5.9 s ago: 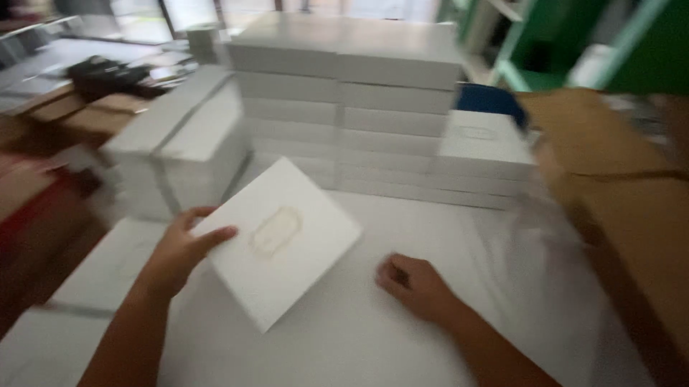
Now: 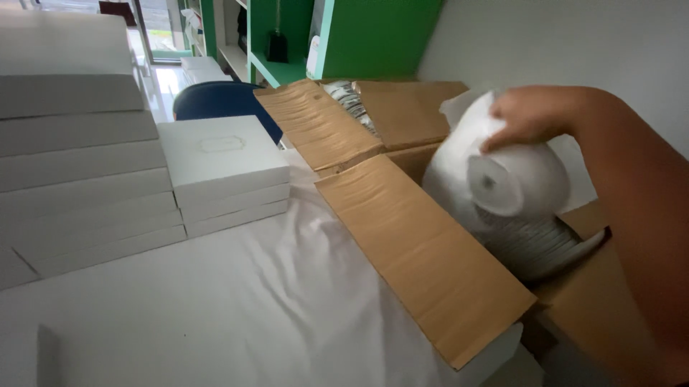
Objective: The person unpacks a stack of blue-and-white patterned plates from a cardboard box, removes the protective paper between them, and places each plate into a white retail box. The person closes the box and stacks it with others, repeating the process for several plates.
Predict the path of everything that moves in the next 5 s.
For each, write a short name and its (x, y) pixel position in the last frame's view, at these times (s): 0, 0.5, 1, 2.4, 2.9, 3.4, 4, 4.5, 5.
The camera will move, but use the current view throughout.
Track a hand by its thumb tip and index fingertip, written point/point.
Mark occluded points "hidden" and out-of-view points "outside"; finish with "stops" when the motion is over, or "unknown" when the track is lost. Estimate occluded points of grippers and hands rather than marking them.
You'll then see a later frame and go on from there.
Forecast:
blue-and-white floral plate: hidden hidden hidden (237, 372) outside outside outside outside (220, 380)
blue-and-white floral plate: (506, 177) (524, 127) (402, 68) hidden hidden hidden hidden hidden hidden
white protective paper sheet: (474, 156) (491, 94) (381, 68) (59, 343) outside (476, 108) (461, 128) hidden hidden
right hand: (480, 150)/(509, 139) (517, 109)/(555, 92) (434, 121)/(486, 97) outside outside/(218, 371) (519, 89)/(521, 95) (474, 140)/(480, 149) (241, 331)/(248, 291) (236, 308)/(241, 304)

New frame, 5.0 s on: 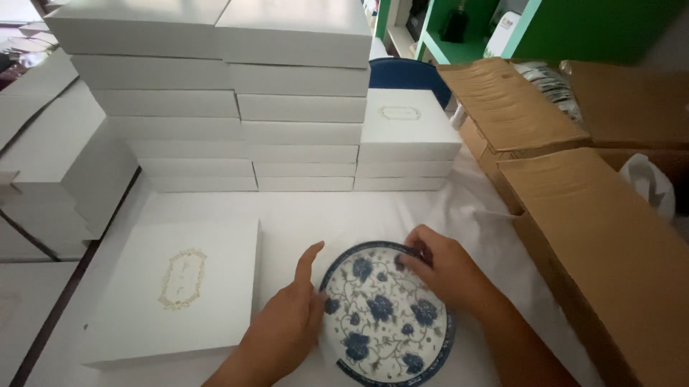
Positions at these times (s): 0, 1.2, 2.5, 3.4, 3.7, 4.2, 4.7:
blue-and-white floral plate: (385, 312) (434, 227) stops
white protective paper sheet: hidden (350, 314) (351, 309) (360, 256) (358, 315) stops
left hand: (322, 295)/(318, 246) (285, 307)/(303, 252) (312, 270)/(308, 268) (305, 304)/(306, 298) (304, 352)/(297, 346) (284, 370)/(280, 351) outside/(336, 307)
right hand: (401, 259)/(406, 257) (478, 231)/(468, 231) (402, 280)/(417, 284) (447, 285)/(448, 283) (439, 336)/(443, 336) (446, 356)/(443, 351) (370, 358)/(378, 274)

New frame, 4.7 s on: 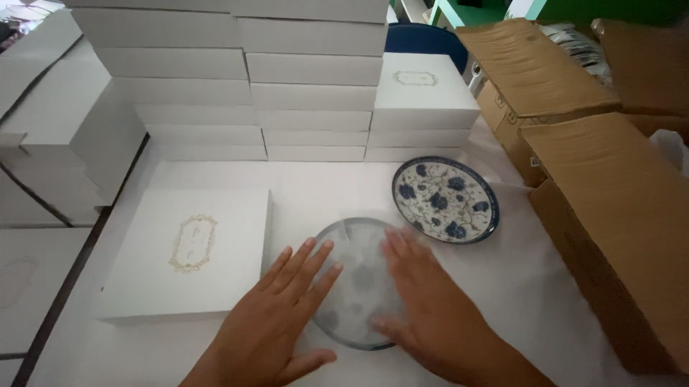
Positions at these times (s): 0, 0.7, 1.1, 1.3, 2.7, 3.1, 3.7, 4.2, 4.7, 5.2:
white retail box with gold emblem: (191, 248) (191, 248) (191, 248) (191, 248) (191, 248) (191, 248) (191, 248) (191, 248) (192, 251) (253, 315)
blue-and-white floral plate: (445, 199) (445, 199) (445, 201) (450, 197) (360, 280) (359, 283) (362, 287) (421, 230) (428, 236) (416, 280)
left hand: (343, 357)/(344, 271) (337, 357)/(332, 275) (322, 321)/(316, 268) (320, 317)/(314, 270) (328, 335)/(305, 255) (328, 335)/(309, 261) (334, 366)/(314, 294) (312, 326)/(298, 271) (271, 305)/(253, 236) outside/(268, 359)
right hand: (377, 321)/(386, 241) (433, 279)/(441, 215) (486, 222)/(486, 218) (490, 220)/(490, 210) (425, 276)/(415, 254) (425, 279)/(421, 240) (407, 264)/(408, 255) (460, 240)/(452, 230) (470, 222)/(491, 238) (366, 337)/(368, 271)

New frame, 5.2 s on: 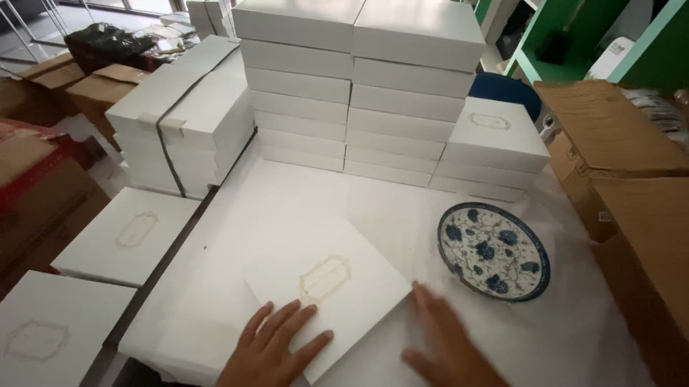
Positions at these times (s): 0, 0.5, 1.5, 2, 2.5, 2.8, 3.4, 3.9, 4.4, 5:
white retail box with gold emblem: (326, 288) (361, 304) (375, 275) (375, 281) (382, 271) (389, 277) (391, 256) (369, 255) (368, 260) (376, 227)
left hand: (320, 374)/(329, 331) (240, 303)/(306, 289) (339, 284)/(321, 243) (335, 280)/(303, 229) (350, 280)/(336, 249) (346, 284)/(348, 252) (307, 274)/(367, 222) (270, 284)/(328, 222) (261, 304)/(319, 225) (343, 296)/(346, 209)
right hand: (409, 343)/(419, 285) (424, 345)/(457, 287) (409, 300)/(404, 242) (400, 280)/(377, 263) (402, 265)/(388, 243) (406, 247)/(390, 235) (403, 256)/(470, 162) (444, 257)/(475, 179) (516, 245)/(495, 222) (531, 265)/(526, 267)

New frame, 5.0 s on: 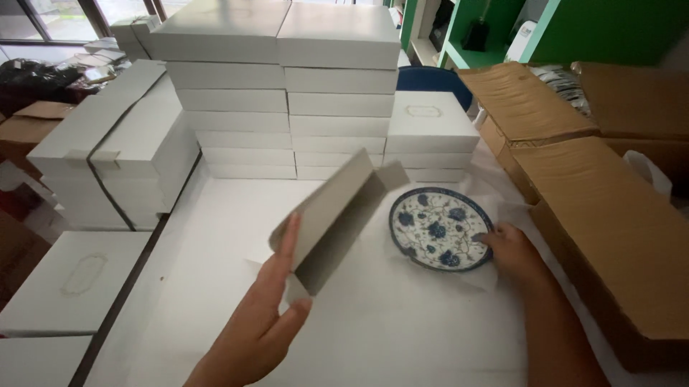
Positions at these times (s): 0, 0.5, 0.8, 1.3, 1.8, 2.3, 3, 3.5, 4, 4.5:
white retail box with gold emblem: (323, 228) (318, 222) (319, 228) (348, 239) (360, 255) (355, 265) (363, 272) (380, 258) (384, 266) (383, 286)
blue-and-white floral plate: (441, 229) (454, 247) (454, 247) (446, 258) (462, 266) (467, 270) (483, 270) hidden hidden hidden
left hand: (304, 299)/(294, 215) (348, 289)/(321, 212) (379, 304)/(356, 233) (421, 340)/(411, 281) (369, 346)/(361, 323) (303, 269)/(290, 249) (309, 271)/(305, 250) (321, 266)/(314, 232) (315, 271)/(324, 258) (327, 279)/(361, 294)
right hand: (481, 237)/(478, 239) (507, 257)/(502, 235) (512, 257)/(504, 235) (476, 259)/(480, 261) (461, 269)/(463, 268) (458, 271)/(453, 268) (463, 283)/(452, 261) (494, 273)/(447, 252) (516, 300)/(457, 267) (404, 266)/(396, 208)

